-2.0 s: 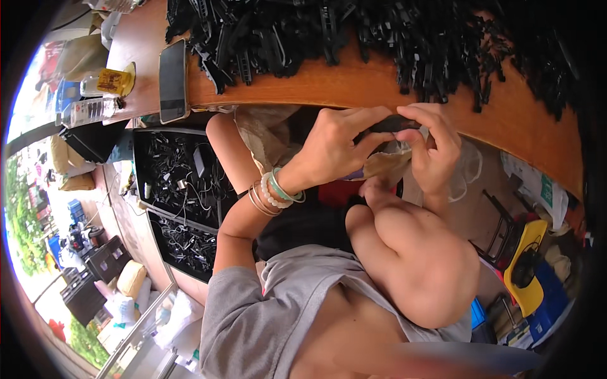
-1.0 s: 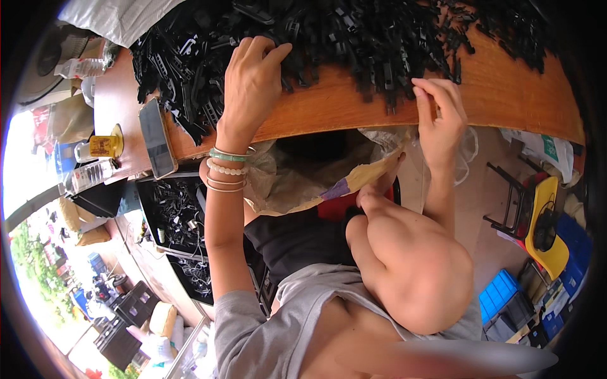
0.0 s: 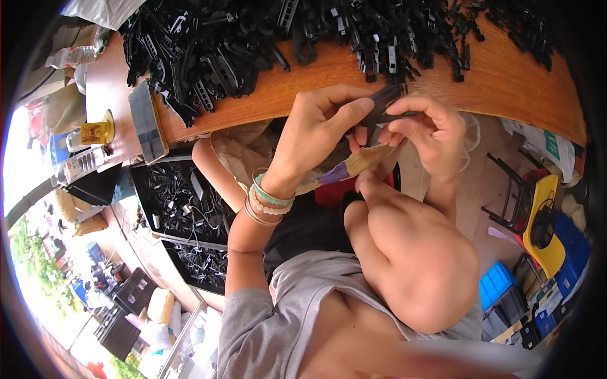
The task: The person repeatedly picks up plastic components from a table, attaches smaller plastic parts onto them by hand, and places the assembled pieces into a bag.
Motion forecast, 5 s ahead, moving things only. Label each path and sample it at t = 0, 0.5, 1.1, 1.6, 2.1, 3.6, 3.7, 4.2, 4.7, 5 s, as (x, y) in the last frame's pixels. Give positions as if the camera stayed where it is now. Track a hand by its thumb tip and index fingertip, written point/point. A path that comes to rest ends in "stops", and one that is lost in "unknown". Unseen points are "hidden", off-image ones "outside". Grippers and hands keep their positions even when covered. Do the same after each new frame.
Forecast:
black plastic housing: (377, 102) (375, 113) (368, 117) hidden hidden hidden hidden hidden hidden hidden
slim black plastic insert: (400, 117) (384, 126) hidden hidden hidden hidden hidden hidden hidden hidden
black plastic housing: hidden hidden hidden hidden (284, 30) (362, 98) (351, 95) (363, 107) (367, 116) (364, 110)
slim black plastic insert: hidden hidden hidden hidden (403, 37) (389, 90) (379, 110) (385, 116) hidden hidden
left hand: (364, 100)/(372, 95) (361, 130)/(371, 101) (355, 134)/(362, 110) (298, 15)/(282, 4) (289, 29)/(281, 21) (353, 92)/(372, 83) (344, 88)/(363, 86) (361, 130)/(359, 93) (365, 136)/(361, 105) (362, 131)/(358, 102)
right hand: (391, 120)/(390, 111) (375, 122)/(388, 94) (374, 121)/(379, 104) (388, 26)/(386, 17) (389, 30)/(390, 20) (391, 88)/(382, 75) (392, 94)/(383, 86) (384, 106)/(392, 81) (368, 123)/(378, 94) (364, 118)/(372, 92)

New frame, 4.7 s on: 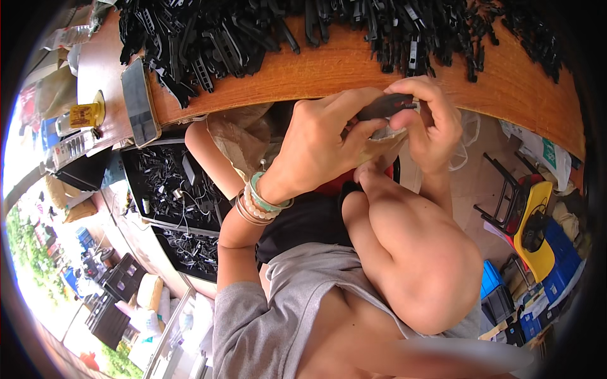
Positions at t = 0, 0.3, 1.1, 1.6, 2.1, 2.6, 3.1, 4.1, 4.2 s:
black plastic housing: hidden hidden hidden hidden hidden (291, 29) (399, 45) (387, 98) (386, 101)
slim black plastic insert: hidden hidden hidden hidden hidden outside (426, 67) (407, 105) (407, 105)
left hand: (377, 127)/(376, 94) (373, 121)/(372, 91) outside outside (314, 10)/(299, 2) (307, 19)/(294, 17) (385, 57)/(389, 41) (378, 118)/(380, 89) (378, 118)/(379, 92)
right hand: (382, 114)/(394, 85) (378, 108)/(388, 82) (400, 23)/(398, 15) outside outside outside (407, 65)/(413, 53) (388, 107)/(398, 84) (388, 108)/(396, 86)

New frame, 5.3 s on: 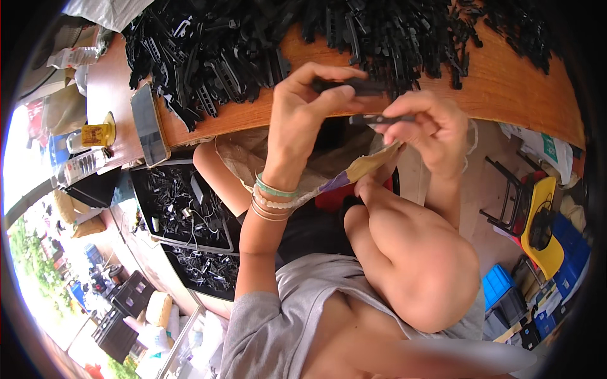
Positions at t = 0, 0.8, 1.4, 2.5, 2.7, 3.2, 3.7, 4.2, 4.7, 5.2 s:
black plastic housing: (349, 87) (369, 104) (373, 112) hidden hidden hidden hidden hidden hidden hidden
slim black plastic insert: (381, 119) (392, 112) (404, 110) hidden hidden hidden hidden hidden hidden hidden
black plastic housing: hidden hidden hidden (313, 66) (361, 82) (377, 104) (374, 114) hidden hidden hidden
slim black plastic insert: hidden hidden hidden (435, 72) (412, 89) (396, 110) (402, 112) hidden hidden hidden
left hand: (348, 84)/(345, 66) (370, 124)/(364, 93) (366, 126)/(368, 100) (318, 74)/(311, 79) (353, 85)/(355, 82) (379, 132)/(377, 99) (364, 129)/(367, 103) (351, 107)/(346, 86) (327, 32)/(336, 24) (346, 85)/(350, 86)
right hand: (399, 111)/(395, 97) (384, 109)/(395, 87) (385, 113)/(386, 93) (427, 71)/(435, 61) (413, 90)/(415, 64) (389, 110)/(392, 98) (382, 119)/(387, 94) (366, 133)/(365, 113) (426, 96)/(429, 90) (418, 101)/(419, 87)

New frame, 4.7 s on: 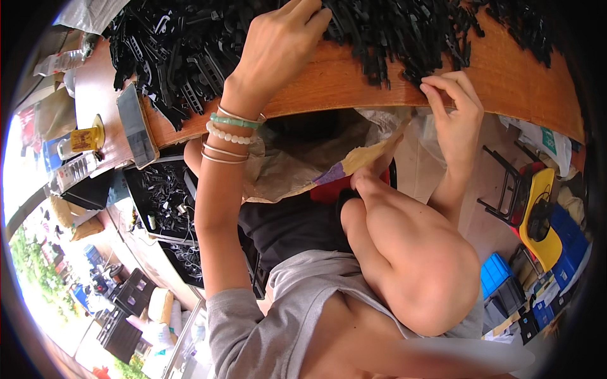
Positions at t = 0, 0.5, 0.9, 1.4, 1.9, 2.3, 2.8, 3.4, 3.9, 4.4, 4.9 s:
black plastic housing: hidden (350, 79) (349, 88) (362, 100) (369, 113) (335, 129) hidden hidden hidden hidden hidden
slim black plastic insert: (421, 81) (423, 83) (405, 107) (389, 108) (386, 112) hidden hidden hidden hidden hidden hidden
black plastic housing: hidden hidden hidden hidden hidden hidden (292, 16) (363, 89) (367, 104) (374, 111) hidden
slim black plastic insert: hidden hidden hidden hidden (419, 76) (419, 76) (425, 80) (382, 108) (391, 113) hidden hidden
left hand: (316, 20)/(327, 11) (338, 76)/(342, 77) (336, 82)/(347, 82) (362, 122)/(359, 89) (355, 129)/(361, 100) (324, 50)/(322, 40) (297, 7)/(286, 4) (351, 76)/(362, 70) (372, 130)/(364, 91) (365, 125)/(367, 102) (335, 79)/(325, 63)
right hand: (424, 86)/(427, 80) (416, 93)/(417, 77) (383, 110)/(382, 89) (375, 109)/(381, 93) (371, 116)/(378, 93) (352, 131)/(349, 114) (419, 79)/(424, 70) (388, 109)/(391, 97) (383, 112)/(399, 80) (379, 112)/(387, 93) (357, 124)/(359, 106)

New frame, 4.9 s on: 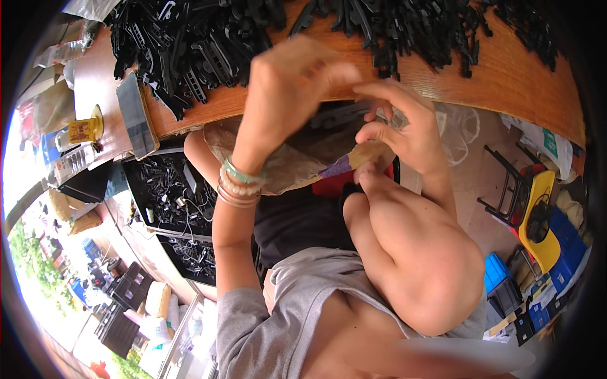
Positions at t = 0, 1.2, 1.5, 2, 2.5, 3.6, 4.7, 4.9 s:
black plastic housing: (303, 20) (376, 91) (378, 104) (380, 109) (368, 106) hidden hidden hidden
slim black plastic insert: hidden (400, 99) (397, 117) hidden hidden hidden hidden hidden
black plastic housing: hidden hidden hidden hidden hidden (343, 66) (381, 108) (381, 117)
slim black plastic insert: hidden hidden hidden hidden (425, 61) (437, 66) (399, 124) hidden
left hand: (344, 71)/(334, 54) (369, 106)/(373, 82) (368, 120)/(374, 91) (368, 125)/(373, 98) (365, 124)/(366, 94) (341, 75)/(343, 58) (380, 130)/(376, 95) (377, 137)/(376, 106)
right hand: (365, 117)/(368, 99) (391, 104)/(393, 90) (388, 120)/(400, 78) (380, 118)/(392, 90) (376, 113)/(384, 89) (426, 75)/(436, 59) (386, 118)/(395, 93) (381, 126)/(390, 97)

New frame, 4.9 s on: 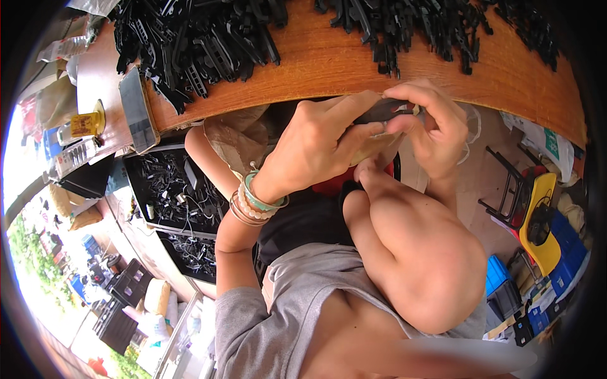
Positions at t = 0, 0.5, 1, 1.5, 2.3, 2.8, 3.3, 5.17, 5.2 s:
black plastic housing: hidden hidden (315, 20) (371, 78) (378, 101) (369, 103) hidden hidden hidden
slim black plastic insert: hidden hidden (407, 73) (386, 95) (399, 104) hidden hidden hidden hidden
black plastic housing: hidden hidden hidden (256, 48) (256, 48) (256, 48) hidden (373, 102) (373, 102)
slim black plastic insert: hidden hidden hidden (382, 58) (382, 58) (382, 58) (382, 58) (397, 104) (396, 104)
left hand: (377, 131)/(376, 99) (293, 70)/(298, 54) (303, 28)/(310, 19) (356, 77)/(362, 68) (369, 117)/(375, 89) (359, 116)/(363, 89) (297, 72)/(298, 54) (364, 118)/(366, 92) (365, 119)/(365, 92)
right hand: (382, 119)/(391, 90) (361, 121)/(360, 102) (392, 81)/(405, 64) (386, 98)/(384, 88) (384, 103)/(393, 81) (375, 105)/(381, 86) (361, 112)/(364, 101) (374, 110)/(382, 83) (374, 110)/(382, 83)

